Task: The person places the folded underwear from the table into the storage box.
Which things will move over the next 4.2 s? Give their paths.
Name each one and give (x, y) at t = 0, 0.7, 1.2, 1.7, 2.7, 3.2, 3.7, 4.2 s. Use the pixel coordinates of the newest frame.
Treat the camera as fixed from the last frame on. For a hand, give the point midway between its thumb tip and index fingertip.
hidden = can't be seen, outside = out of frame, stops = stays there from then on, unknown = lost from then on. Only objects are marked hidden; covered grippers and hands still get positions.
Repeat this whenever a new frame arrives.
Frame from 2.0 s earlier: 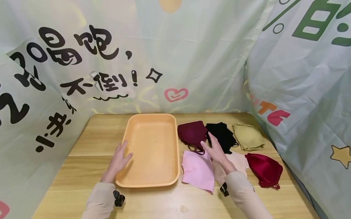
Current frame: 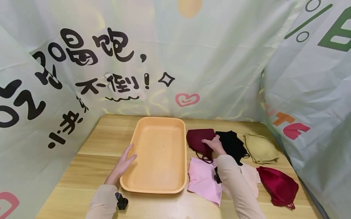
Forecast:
maroon folded bra: (200, 139) (200, 138) (202, 134) (203, 130) (192, 116) (176, 112) (170, 126) (171, 128)
right hand: (213, 139) (214, 137) (221, 132) (219, 128) (208, 116) (193, 113) (184, 126) (183, 128)

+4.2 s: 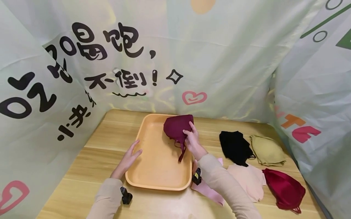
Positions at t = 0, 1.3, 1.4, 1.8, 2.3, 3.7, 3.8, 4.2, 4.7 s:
maroon folded bra: (178, 127) (174, 133) stops
right hand: (189, 126) (188, 132) (190, 131) (190, 133) (193, 138) (220, 160) stops

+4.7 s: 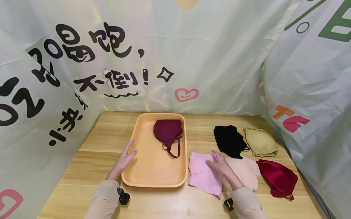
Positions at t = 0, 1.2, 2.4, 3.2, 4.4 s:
pink folded bra: (205, 173) (200, 177) (198, 180) (203, 173) (202, 150)
right hand: (214, 156) (209, 160) (204, 168) (212, 161) (216, 142)

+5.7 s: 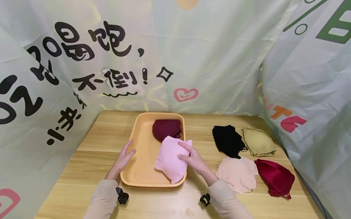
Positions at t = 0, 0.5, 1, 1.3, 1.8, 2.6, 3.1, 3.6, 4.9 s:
pink folded bra: (172, 158) (169, 162) (168, 163) (164, 164) stops
right hand: (181, 150) (175, 156) (173, 157) (175, 159) (177, 161) (195, 156) (217, 154) (228, 159) (243, 168)

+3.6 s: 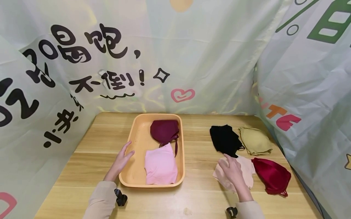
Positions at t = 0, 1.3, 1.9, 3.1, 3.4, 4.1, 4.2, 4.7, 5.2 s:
pale peach folded bra: (236, 173) (236, 173) (236, 173) (228, 175) (226, 174) (219, 165) (218, 164) (209, 159) (200, 155)
right hand: (226, 158) (240, 167) (242, 168) (240, 165) (235, 164) (233, 158) (232, 157) (227, 153) (216, 150)

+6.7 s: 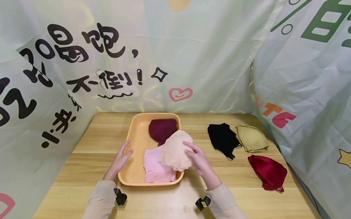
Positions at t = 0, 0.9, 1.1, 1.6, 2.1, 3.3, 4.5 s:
pale peach folded bra: (177, 151) (166, 158) (165, 159) (162, 163) stops
right hand: (187, 147) (174, 154) (172, 156) (166, 161) (165, 161) (173, 158) (200, 141)

